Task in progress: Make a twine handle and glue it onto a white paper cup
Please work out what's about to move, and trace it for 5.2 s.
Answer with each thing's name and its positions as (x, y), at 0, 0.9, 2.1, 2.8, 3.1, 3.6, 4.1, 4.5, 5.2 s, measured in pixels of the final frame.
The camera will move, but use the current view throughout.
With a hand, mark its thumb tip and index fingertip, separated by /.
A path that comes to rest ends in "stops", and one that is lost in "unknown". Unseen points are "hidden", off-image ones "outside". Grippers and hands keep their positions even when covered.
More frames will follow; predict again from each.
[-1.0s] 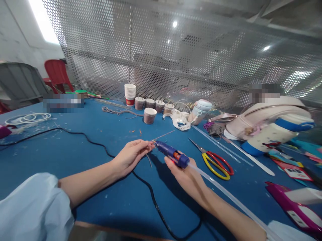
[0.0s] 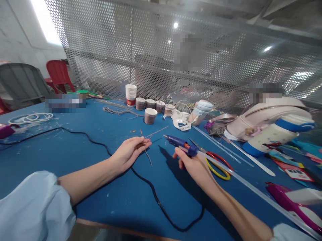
blue hot glue gun: (182, 145) (175, 143) stops
brown twine handle piece: (152, 135) (152, 136) (163, 147) (163, 148) (163, 147) (162, 147) (162, 148) (163, 147) (151, 136)
left hand: (145, 137)/(145, 140) (143, 140)/(145, 142) (153, 149)/(155, 154) (153, 151)/(155, 155) (153, 150)/(156, 154) (151, 151)/(151, 157) (148, 152)/(146, 160) (149, 152)/(146, 159) (143, 141)/(141, 146)
right hand: (175, 148)/(174, 158) (165, 163)/(169, 167) (172, 138)/(173, 146) (171, 139)/(172, 149) (168, 143)/(165, 146) (168, 142)/(165, 145) (168, 142)/(168, 150) (167, 143)/(167, 150) (177, 166)/(180, 178)

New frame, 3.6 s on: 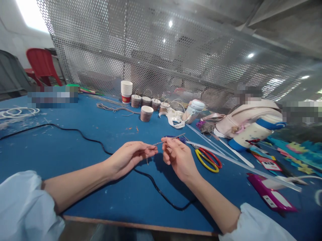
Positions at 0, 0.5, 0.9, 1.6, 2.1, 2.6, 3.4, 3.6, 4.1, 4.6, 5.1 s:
blue hot glue gun: (174, 139) (174, 139) (174, 139) (174, 139) (174, 142) (180, 141) (171, 151) (172, 150) (171, 151) (171, 152) (174, 151)
brown twine handle piece: (160, 143) (161, 144) (161, 143) (150, 132) (149, 130) (148, 132) (154, 135) stops
left hand: (150, 147)/(150, 153) (147, 148)/(146, 155) (147, 148)/(146, 155) (141, 138)/(140, 142) (139, 137)/(139, 140) (140, 137)/(139, 141) (146, 141)/(145, 145) stops
right hand: (167, 138)/(163, 142) (166, 138)/(165, 146) (166, 139)/(165, 146) (174, 160)/(176, 171) (170, 146)/(171, 148) (173, 144)/(170, 147) (163, 155)/(167, 159) (164, 154)/(168, 159) stops

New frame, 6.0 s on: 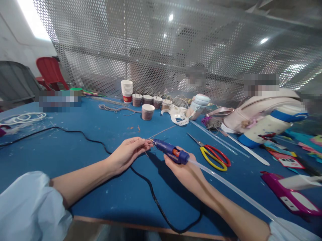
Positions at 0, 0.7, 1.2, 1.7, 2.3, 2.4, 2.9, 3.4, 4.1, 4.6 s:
blue hot glue gun: (172, 151) (170, 153) (171, 152) (171, 153) (171, 153) (173, 151) (176, 151) (178, 149) (180, 140) (169, 137)
brown twine handle piece: (157, 135) (159, 136) (158, 135) (159, 136) (157, 136) (158, 135) (158, 135) (156, 133) (148, 127) (153, 131)
left hand: (146, 139)/(147, 144) (149, 140)/(148, 145) (149, 139)/(146, 144) (149, 140)/(145, 145) (149, 139)/(145, 144) (149, 139)/(145, 144) (147, 138)/(144, 143) (144, 136)/(144, 141) (137, 130)/(138, 133) (141, 132)/(142, 137)
right hand: (165, 155)/(169, 159) (163, 155)/(168, 160) (164, 155)/(171, 161) (165, 155)/(171, 161) (165, 155)/(169, 161) (166, 154)/(171, 160) (168, 152)/(173, 159) (170, 151)/(176, 159) (180, 148)/(185, 154) (173, 130)/(169, 129)

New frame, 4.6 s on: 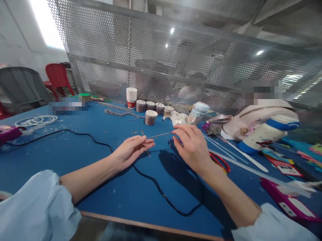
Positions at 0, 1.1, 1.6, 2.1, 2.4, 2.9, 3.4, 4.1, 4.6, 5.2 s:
brown twine handle piece: (157, 135) (161, 140) (161, 143) (161, 143) (160, 146) (159, 148) (159, 148) (159, 150) stops
left hand: (146, 136)/(147, 140) (149, 137)/(148, 144) (148, 136)/(149, 144) (147, 136)/(149, 144) (145, 138)/(147, 145) (144, 141)/(145, 147) (144, 141)/(144, 148) (148, 149)/(144, 156) (150, 153)/(146, 158) (150, 152)/(148, 157)
right hand: (176, 135)/(172, 134) (175, 139)/(173, 144) (171, 144)/(174, 144) (173, 144)/(174, 148) (170, 146)/(171, 150) (167, 152)/(171, 153) (168, 152)/(169, 153) (171, 149)/(171, 154) (172, 148)/(172, 152) (172, 151)/(171, 156)

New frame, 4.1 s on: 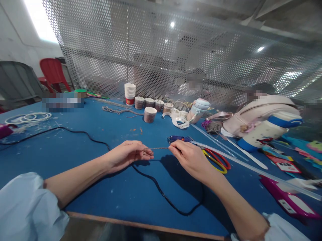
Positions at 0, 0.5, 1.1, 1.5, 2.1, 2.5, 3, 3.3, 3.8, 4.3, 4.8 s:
blue hot glue gun: (179, 139) (179, 139) (179, 139) (179, 139) (179, 139) (179, 139) (182, 143) (180, 142) (170, 153) stops
brown twine handle piece: (158, 149) (159, 150) (160, 150) (160, 151) (159, 151) (155, 133) (150, 131) (152, 132) (157, 136) stops
left hand: (147, 148)/(142, 155) (149, 152)/(145, 157) (149, 151)/(147, 156) (149, 150)/(147, 155) (149, 151)/(147, 157) (138, 137)/(137, 140) (135, 134)/(137, 136) (138, 136)/(140, 139) (146, 140)/(146, 143) (145, 141)/(147, 144) (145, 141)/(147, 146)
right hand: (171, 147)/(171, 152) (172, 146)/(171, 151) (171, 149)/(171, 154) (170, 150)/(173, 158) (169, 150)/(173, 160) (188, 147)/(184, 139) (182, 153)/(190, 158) (176, 146)/(176, 148) (162, 156)/(166, 161) stops

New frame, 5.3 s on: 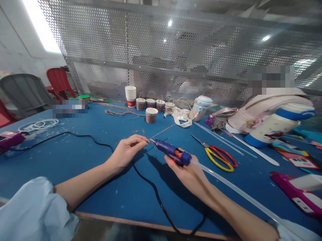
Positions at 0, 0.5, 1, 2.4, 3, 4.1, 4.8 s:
blue hot glue gun: (174, 153) (173, 154) (175, 154) (189, 140) stops
brown twine handle piece: (158, 134) (158, 133) (159, 134) (158, 145) (158, 149) stops
left hand: (146, 143)/(149, 147) (146, 142)/(149, 147) (146, 140)/(148, 142) (145, 138)/(146, 145) (151, 152)/(148, 147) (150, 152)/(146, 149) (150, 148)/(147, 148)
right hand: (165, 157)/(168, 162) (165, 158)/(168, 162) (165, 156)/(170, 162) (169, 150)/(167, 151) (170, 152)/(168, 156) (166, 152)/(168, 163) (162, 154)/(165, 161)

